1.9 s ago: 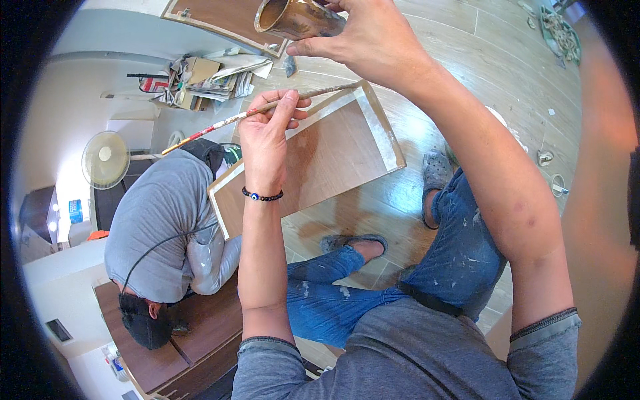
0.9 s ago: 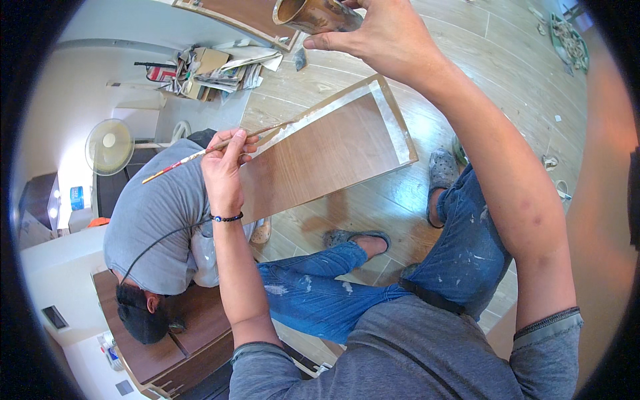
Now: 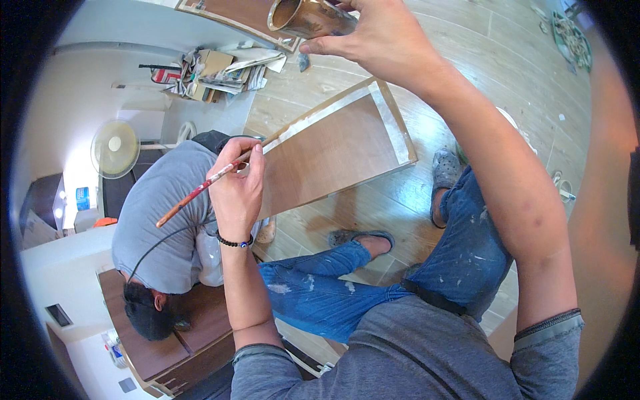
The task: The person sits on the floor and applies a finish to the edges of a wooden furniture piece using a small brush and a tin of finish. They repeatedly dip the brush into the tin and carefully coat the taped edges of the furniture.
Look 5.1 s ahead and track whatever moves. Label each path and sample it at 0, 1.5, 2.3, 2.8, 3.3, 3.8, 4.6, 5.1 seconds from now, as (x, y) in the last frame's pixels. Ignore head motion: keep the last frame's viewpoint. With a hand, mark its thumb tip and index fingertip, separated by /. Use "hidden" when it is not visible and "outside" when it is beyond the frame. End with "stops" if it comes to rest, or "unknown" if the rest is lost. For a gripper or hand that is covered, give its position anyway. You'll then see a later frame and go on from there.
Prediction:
thin red-handled paintbrush: (217, 177) (248, 125) (197, 171) (266, 105) (272, 106) (246, 125) (212, 160) (183, 204)
small metal tin of finish: (310, 17) (311, 18) (308, 21) (315, 23) (315, 26) (314, 30) (320, 39) (335, 34)
left hand: (257, 148)/(256, 147) (279, 110)/(285, 108) (221, 150)/(226, 149) (300, 88)/(305, 86) (308, 92)/(310, 93) (277, 110)/(280, 110) (233, 148)/(237, 147) (204, 182)/(204, 183)
right hand: (311, 40)/(313, 0) (313, 41)/(313, 1) (310, 48)/(306, 3) (320, 46)/(319, 6) (319, 49)/(319, 7) (319, 57)/(316, 7) (315, 65)/(315, 19) (322, 57)/(324, 8)

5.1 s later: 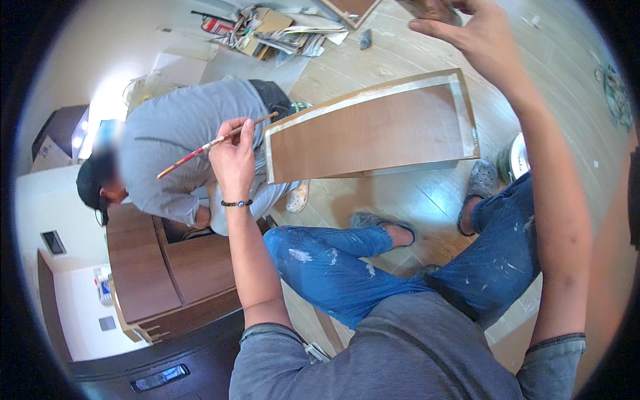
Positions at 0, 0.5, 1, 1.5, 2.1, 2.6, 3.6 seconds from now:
thin red-handled paintbrush: (219, 140) (225, 145) (234, 140) (258, 118) (294, 78) (327, 43) (249, 106)
left hand: (249, 122)/(247, 124) (248, 133)/(245, 134) (264, 127)/(261, 128) (296, 111)/(291, 112) (351, 84)/(343, 85) (397, 57)/(392, 60) (268, 94)/(276, 89)

